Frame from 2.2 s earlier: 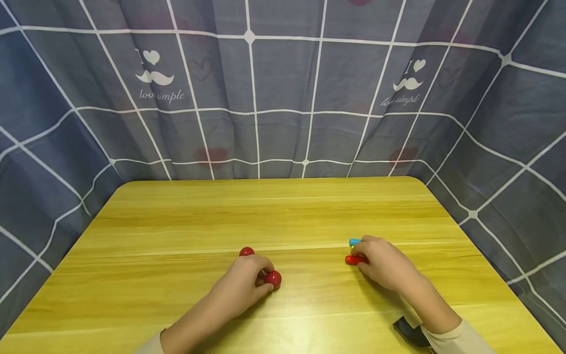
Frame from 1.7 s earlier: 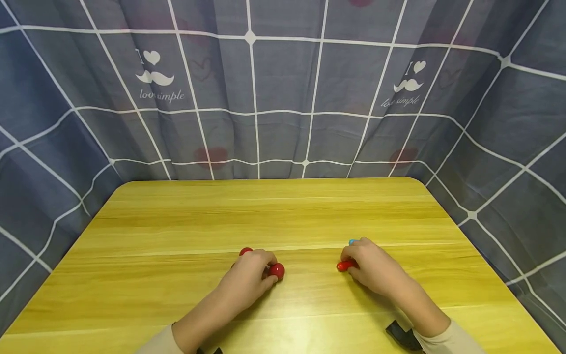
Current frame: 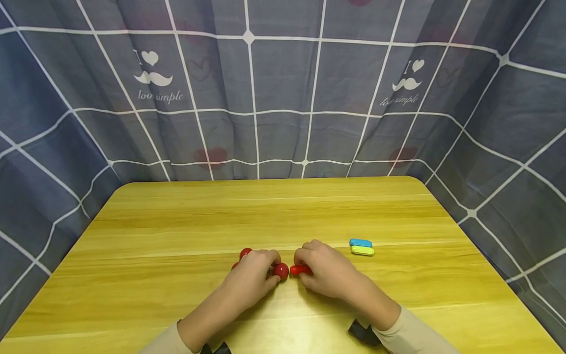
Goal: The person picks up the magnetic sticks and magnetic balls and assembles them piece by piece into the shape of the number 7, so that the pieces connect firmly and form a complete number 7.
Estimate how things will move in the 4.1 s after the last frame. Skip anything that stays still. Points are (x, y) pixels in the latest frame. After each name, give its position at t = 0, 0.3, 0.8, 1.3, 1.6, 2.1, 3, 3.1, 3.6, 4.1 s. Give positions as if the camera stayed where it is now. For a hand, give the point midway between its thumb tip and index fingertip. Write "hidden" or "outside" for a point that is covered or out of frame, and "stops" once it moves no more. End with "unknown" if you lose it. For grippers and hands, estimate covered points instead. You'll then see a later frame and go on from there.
red magnetic ball: (245, 254) (245, 254) (245, 254) (245, 254) (245, 254) (251, 256) (283, 253) (286, 254) (301, 258) (311, 266)
red magnetic stick: (300, 270) (296, 275) (287, 279) (293, 278) stops
left hand: (277, 278) (276, 283) (272, 286) stops
right hand: (299, 274) (295, 279) (281, 271) (262, 252) (251, 254) (249, 260) (280, 257) (284, 258) (297, 261) (307, 270)

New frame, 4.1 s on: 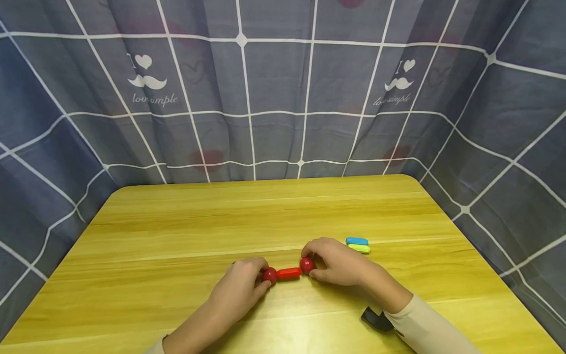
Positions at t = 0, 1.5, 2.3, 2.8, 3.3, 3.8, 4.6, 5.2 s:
lime green magnetic stick: (359, 249) hidden (357, 247) (355, 254) (350, 260) (339, 269) (319, 284) (314, 288)
right hand: (304, 269) (339, 251) (355, 252) (354, 257) (349, 264) (339, 272) (320, 290) (317, 292)

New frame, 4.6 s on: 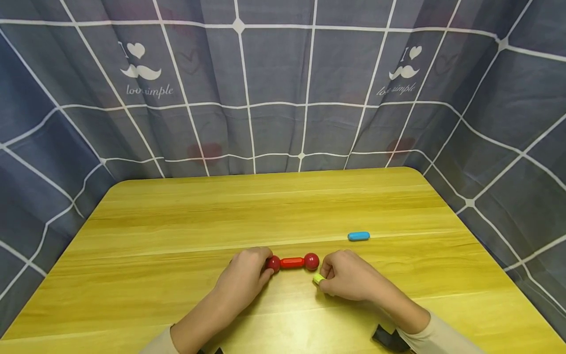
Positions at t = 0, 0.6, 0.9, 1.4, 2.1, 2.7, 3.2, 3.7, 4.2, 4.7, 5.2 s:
blue magnetic stick: (358, 236) (358, 236) (358, 236) (358, 236) (358, 236) (357, 236) (354, 240) (342, 255) (331, 278) (327, 292) (324, 306)
right hand: (321, 286) (318, 289) (315, 288) (313, 287) (336, 249) (355, 239) (351, 244) (339, 263) (331, 286) (330, 303) (326, 319)

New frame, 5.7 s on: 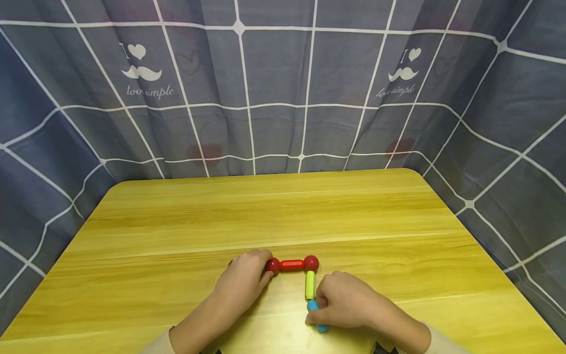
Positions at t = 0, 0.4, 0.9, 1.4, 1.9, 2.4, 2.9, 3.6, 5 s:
red magnetic ball: (273, 265) (274, 265) (274, 265) (276, 259) (276, 260) (276, 259) (276, 259) (276, 259) (269, 249)
red magnetic ball: (310, 264) (311, 261) (308, 254) (313, 257) (313, 256) (313, 256) (313, 256) (313, 256) (306, 246)
red magnetic ball: hidden hidden hidden hidden hidden hidden (238, 266) (246, 276) (284, 309)
red magnetic stick: (292, 265) (291, 263) (291, 260) (294, 258) (295, 257) (295, 257) (295, 257) (295, 257) (288, 247)
lime green magnetic stick: (310, 285) (310, 282) (309, 273) (309, 275) (308, 275) (309, 267) (311, 265) (311, 263) (303, 253)
blue magnetic stick: (317, 316) (313, 313) (311, 303) (302, 304) (302, 304) (303, 305) (305, 304) (304, 302) (295, 289)
left hand: (269, 273) (269, 274) (268, 274) (272, 267) (270, 270) (271, 268) (242, 267) (242, 285) (280, 320)
right hand: (318, 325) (313, 322) (311, 311) (307, 315) (307, 299) (297, 308) (300, 303) (299, 303) (290, 291)

